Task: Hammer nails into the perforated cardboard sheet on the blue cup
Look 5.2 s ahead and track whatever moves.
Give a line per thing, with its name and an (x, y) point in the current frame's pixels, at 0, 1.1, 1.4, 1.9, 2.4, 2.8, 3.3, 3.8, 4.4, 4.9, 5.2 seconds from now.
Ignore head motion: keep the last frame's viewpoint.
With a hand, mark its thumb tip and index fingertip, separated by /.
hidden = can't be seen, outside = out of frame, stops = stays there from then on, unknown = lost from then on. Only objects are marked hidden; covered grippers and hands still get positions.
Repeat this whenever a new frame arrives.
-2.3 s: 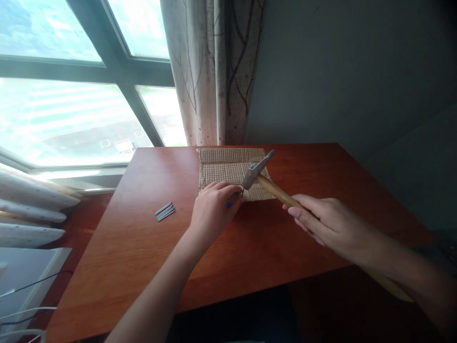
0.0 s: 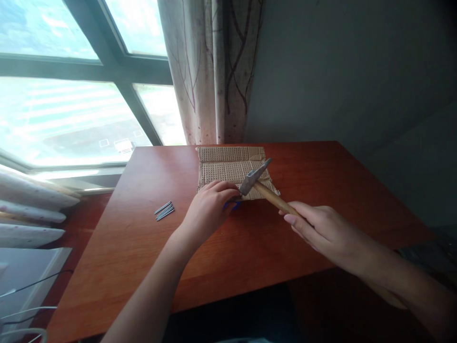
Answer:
hammer with wooden handle: (283, 206) (283, 204) (283, 204) (281, 206) (302, 189) (344, 170) (339, 169) (337, 169) stops
left hand: (233, 202)/(242, 198) (211, 178)/(209, 185) (211, 178)/(211, 182) (211, 178)/(209, 184) (199, 173)/(200, 181) (173, 178)/(177, 181) (162, 198)/(160, 196) (168, 212)/(166, 216) (173, 213)/(170, 216) (233, 196)/(230, 195) (237, 194)/(235, 193)
right hand: (284, 215)/(291, 230) (284, 213)/(289, 227) (283, 211)/(288, 226) (282, 215)/(287, 230) (299, 202)/(294, 203) (326, 164)/(328, 188) (325, 162)/(321, 183) (323, 163)/(318, 181) (319, 166)/(318, 185) stops

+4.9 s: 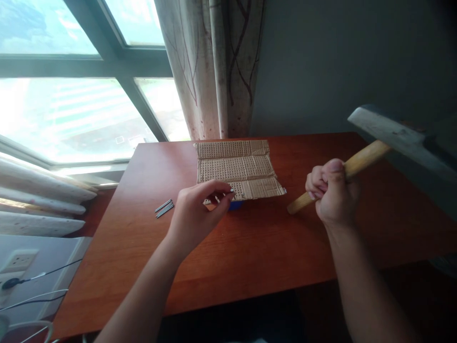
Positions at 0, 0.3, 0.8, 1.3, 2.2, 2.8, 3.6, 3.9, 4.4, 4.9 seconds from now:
hammer with wooden handle: (353, 166) (354, 167) (354, 167) (353, 166) (350, 167) (312, 181) (283, 190) stops
left hand: (231, 196)/(228, 195) (237, 194)/(236, 193) (237, 194)/(236, 192) (236, 193)/(236, 192) (237, 194)/(238, 193) (236, 194)/(239, 195) (236, 194)/(241, 194) (236, 195)/(238, 193) (234, 202)/(239, 197) (233, 202)/(237, 198)
right hand: (331, 161)/(332, 186) (334, 161)/(334, 185) (332, 161)/(333, 186) (333, 161)/(334, 186) (330, 162)/(332, 186) (299, 186)/(308, 196) (276, 197)/(296, 213) (274, 199)/(294, 214) (274, 194)/(289, 210) (275, 193)/(292, 210)

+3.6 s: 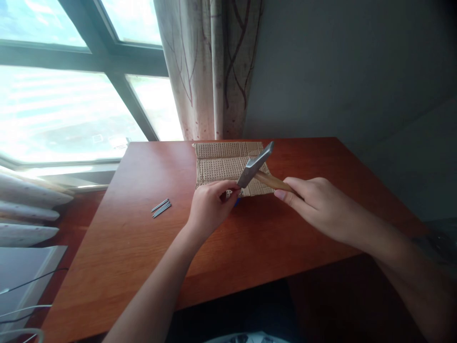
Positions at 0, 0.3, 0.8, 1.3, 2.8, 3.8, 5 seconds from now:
hammer with wooden handle: (280, 186) (279, 186) (279, 184) (279, 184) (275, 189) (272, 192) (340, 161)
right hand: (274, 192)/(291, 206) (272, 194)/(289, 207) (272, 190)/(285, 204) (273, 189)/(287, 204) (271, 194)/(285, 207) (269, 197)/(277, 207) (313, 159)/(324, 185)

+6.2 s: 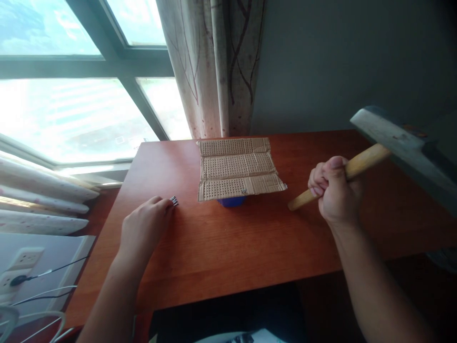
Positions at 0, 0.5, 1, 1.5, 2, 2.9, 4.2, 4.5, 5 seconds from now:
hammer with wooden handle: (354, 167) (351, 167) (348, 169) (349, 169) (348, 169) (302, 175) (274, 186) stops
steel nail: hidden (181, 197) (238, 187) (238, 186) (237, 186) (239, 187) (239, 190) stops
left hand: (172, 207)/(171, 210) (180, 201)/(179, 201) (236, 189)/(237, 188) (236, 189)/(236, 188) (237, 190)/(235, 189) (236, 189)/(238, 190) (237, 190)/(241, 189) (235, 193)/(237, 193) (233, 195)/(236, 197)
right hand: (331, 158)/(332, 184) (330, 160)/(330, 186) (325, 160)/(326, 188) (326, 160)/(327, 188) (325, 160)/(327, 188) (290, 184)/(298, 191) (269, 193)/(284, 208) (268, 192)/(283, 209) (266, 194)/(280, 209)

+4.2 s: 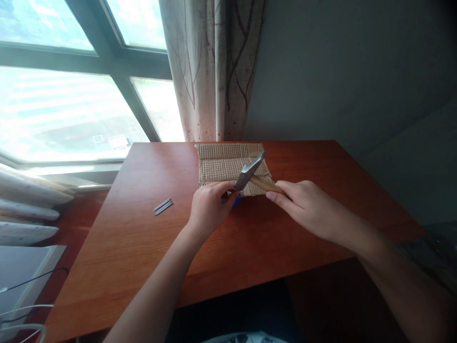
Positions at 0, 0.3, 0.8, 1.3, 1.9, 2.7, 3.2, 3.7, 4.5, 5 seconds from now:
hammer with wooden handle: (271, 188) (271, 187) (269, 190) (274, 188) (272, 192) (268, 191) (267, 192) (268, 192) (329, 159) (326, 164)
left hand: (235, 192)/(239, 191) (234, 195)/(236, 194) (232, 197)/(234, 198) (232, 198)/(234, 198) (232, 198)/(234, 198) (233, 197)/(235, 198) (233, 197)/(235, 199) (233, 197)/(234, 199) (228, 199)/(232, 196) (227, 200)/(230, 193)
right hand: (267, 193)/(280, 208) (267, 193)/(279, 208) (265, 195)/(277, 209) (267, 193)/(279, 208) (267, 197)/(278, 210) (262, 197)/(271, 210) (261, 197)/(272, 209) (261, 197)/(274, 210) (313, 151)/(315, 176) (309, 157)/(312, 180)

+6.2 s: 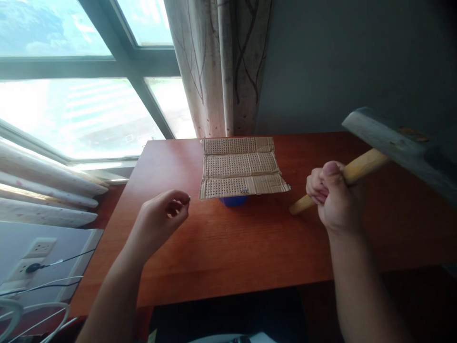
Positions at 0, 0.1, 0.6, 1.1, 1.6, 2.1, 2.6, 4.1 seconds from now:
hammer with wooden handle: (353, 171) (354, 172) (354, 172) (354, 172) (345, 168) (288, 180) (278, 183) (281, 236)
steel nail: (189, 201) (203, 198) (238, 185) stops
left hand: (188, 207)/(187, 205) (203, 203)/(201, 198) (235, 188)/(236, 187) stops
right hand: (326, 162)/(331, 191) (327, 163)/(332, 192) (326, 163)/(332, 192) (327, 163)/(332, 191) (318, 163)/(325, 189) (277, 185)/(298, 202) (267, 189)/(289, 206) (270, 235)/(279, 247)

